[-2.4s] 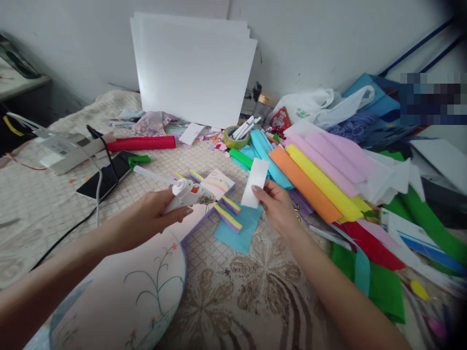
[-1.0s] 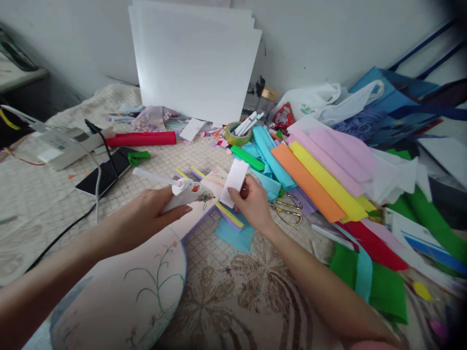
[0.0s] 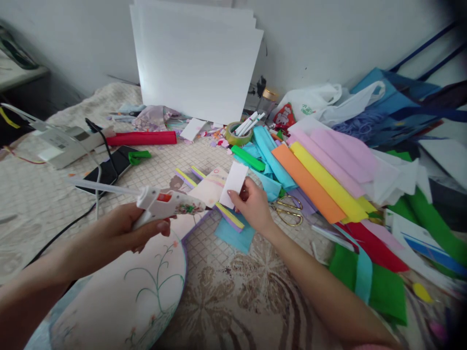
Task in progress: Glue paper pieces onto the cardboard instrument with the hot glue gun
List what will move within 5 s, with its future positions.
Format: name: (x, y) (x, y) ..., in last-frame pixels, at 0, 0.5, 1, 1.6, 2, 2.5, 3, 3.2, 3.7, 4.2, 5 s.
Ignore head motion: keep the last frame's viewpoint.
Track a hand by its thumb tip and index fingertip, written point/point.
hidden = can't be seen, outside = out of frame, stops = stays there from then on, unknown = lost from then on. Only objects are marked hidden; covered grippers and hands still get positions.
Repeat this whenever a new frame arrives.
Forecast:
white hot glue gun: (166, 203) (123, 174) (109, 154) (129, 157) (131, 159) (157, 175) stops
small white rectangular card: (233, 185) (235, 187) (235, 187) (234, 210) (236, 200) (231, 197) (228, 193) (227, 194) (224, 192) (223, 192) (205, 189)
left hand: (164, 226)/(161, 235) (141, 186)/(142, 190) (118, 169)/(110, 177) (140, 167)/(139, 169) (141, 170)/(132, 167) (131, 183)/(105, 159) (153, 195)/(139, 177) (161, 198)/(158, 194) (194, 223)/(190, 203) stops
right hand: (230, 193)/(234, 191) (230, 195)/(235, 194) (230, 196)/(235, 195) (233, 212)/(230, 210) (232, 204)/(233, 208) (228, 203)/(228, 203) (225, 201)/(227, 204) (225, 200)/(226, 202) (222, 200)/(225, 203) (222, 199)/(225, 203) (211, 198)/(215, 204)

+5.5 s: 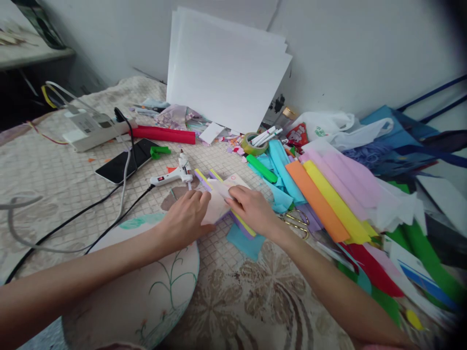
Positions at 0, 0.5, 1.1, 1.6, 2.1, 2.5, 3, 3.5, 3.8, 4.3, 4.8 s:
small white rectangular card: (221, 189) (221, 168) (245, 192) (241, 192) (280, 182) (282, 202) (279, 212) (279, 212) (278, 212) (278, 211) (278, 204)
left hand: (211, 224)/(208, 206) (211, 224)/(206, 209) (211, 224)/(206, 209) (211, 225)/(207, 209) (211, 225)/(206, 209) (211, 216)/(205, 202) (230, 206)/(232, 209) (237, 206)/(237, 210) (235, 203)/(236, 208) (233, 201)/(233, 204) (225, 246)/(237, 237)
right hand: (228, 199)/(229, 204) (226, 181)/(232, 189) (246, 200)/(249, 206) (241, 200)/(247, 209) (278, 185)/(274, 192) (282, 205)/(278, 211) (279, 214)/(274, 216) (279, 215)/(274, 218) (278, 215)/(274, 217) (279, 214)/(274, 216) (275, 208)/(271, 212)

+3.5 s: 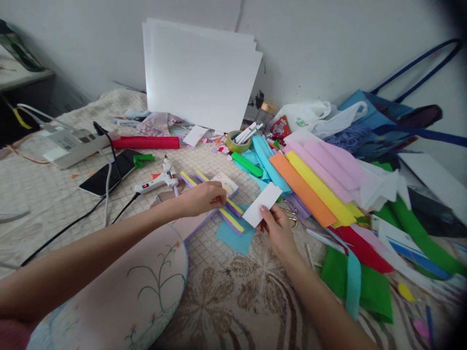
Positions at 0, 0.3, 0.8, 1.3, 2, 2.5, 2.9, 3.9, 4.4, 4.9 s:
small white rectangular card: (262, 204) (262, 204) (262, 204) (259, 196) (229, 192) (254, 183) (258, 192) (259, 192) (260, 192) (256, 192)
left hand: (221, 203)/(222, 208) (219, 201)/(220, 206) (215, 199)/(216, 202) (210, 244)/(221, 234) (201, 219)/(203, 199) (202, 220)/(203, 201) (212, 215)/(224, 208) (214, 208)/(220, 208) (217, 203)/(222, 205) (214, 238)/(212, 238)
right hand: (262, 207)/(259, 211) (261, 208)/(259, 210) (262, 207)/(259, 209) (257, 201)/(254, 206) (229, 200)/(228, 204) (249, 190)/(248, 196) (254, 196)/(253, 204) (256, 196)/(255, 204) (257, 196)/(255, 203) (252, 197)/(251, 204)

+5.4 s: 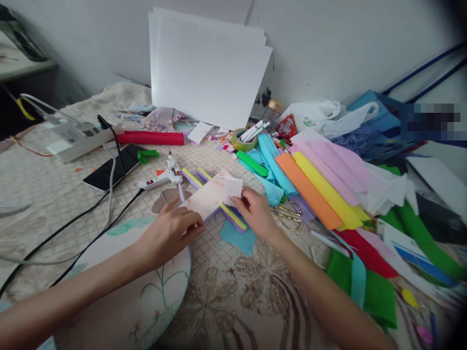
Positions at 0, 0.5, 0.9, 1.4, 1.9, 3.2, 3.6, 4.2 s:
white hot glue gun: (168, 175) (168, 175) (168, 175) (168, 175) (168, 175) (137, 146) (184, 200) (209, 213)
small white rectangular card: (233, 191) (268, 182) (264, 186) (255, 191) (259, 224) (269, 223) (264, 221) (255, 219)
painted cardboard lute: (150, 270) (150, 270) (150, 270) (150, 270) (131, 320) (137, 284) stops
left hand: (201, 226)/(199, 230) (211, 207)/(211, 211) (195, 201)/(191, 191) (197, 224)/(198, 201) (184, 253)/(189, 222) (137, 156)/(136, 167) (186, 220)/(184, 229) (207, 233)/(186, 236)
right hand: (234, 198)/(233, 201) (267, 185)/(263, 191) (259, 190)/(259, 197) (250, 199)/(250, 201) (256, 231)/(254, 234) (265, 229)/(263, 234) (260, 228)/(257, 231) (252, 228)/(249, 229)

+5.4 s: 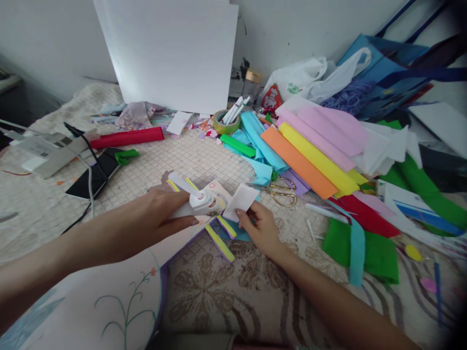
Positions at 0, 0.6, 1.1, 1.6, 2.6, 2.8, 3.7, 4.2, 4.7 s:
white hot glue gun: (203, 202) (206, 202) (206, 202) (207, 202) (207, 203) (207, 203) (207, 203) (183, 197) (168, 186)
left hand: (195, 223)/(183, 223) (197, 223)/(187, 221) (198, 224)/(190, 220) (199, 224)/(198, 214) (201, 224)/(193, 216) (201, 223)/(193, 217) (201, 224)/(190, 220) (183, 213)/(158, 223) unknown

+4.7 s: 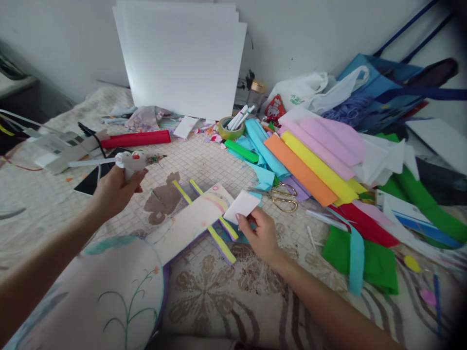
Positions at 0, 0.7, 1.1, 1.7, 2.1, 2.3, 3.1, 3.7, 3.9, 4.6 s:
white hot glue gun: (175, 186) (162, 177) stops
small white rectangular card: (242, 207) (241, 208) (238, 207) (236, 206) (228, 205) (224, 204) (227, 202) (235, 202) (230, 202) (221, 201)
right hand: (239, 216)/(237, 218) (239, 217)/(237, 219) (237, 217)/(239, 223) (235, 217)/(239, 225) (230, 218)/(233, 227) (227, 218)/(232, 227) (229, 214)/(234, 225) (234, 212)/(240, 222) (231, 213)/(238, 223) (224, 213)/(233, 223)

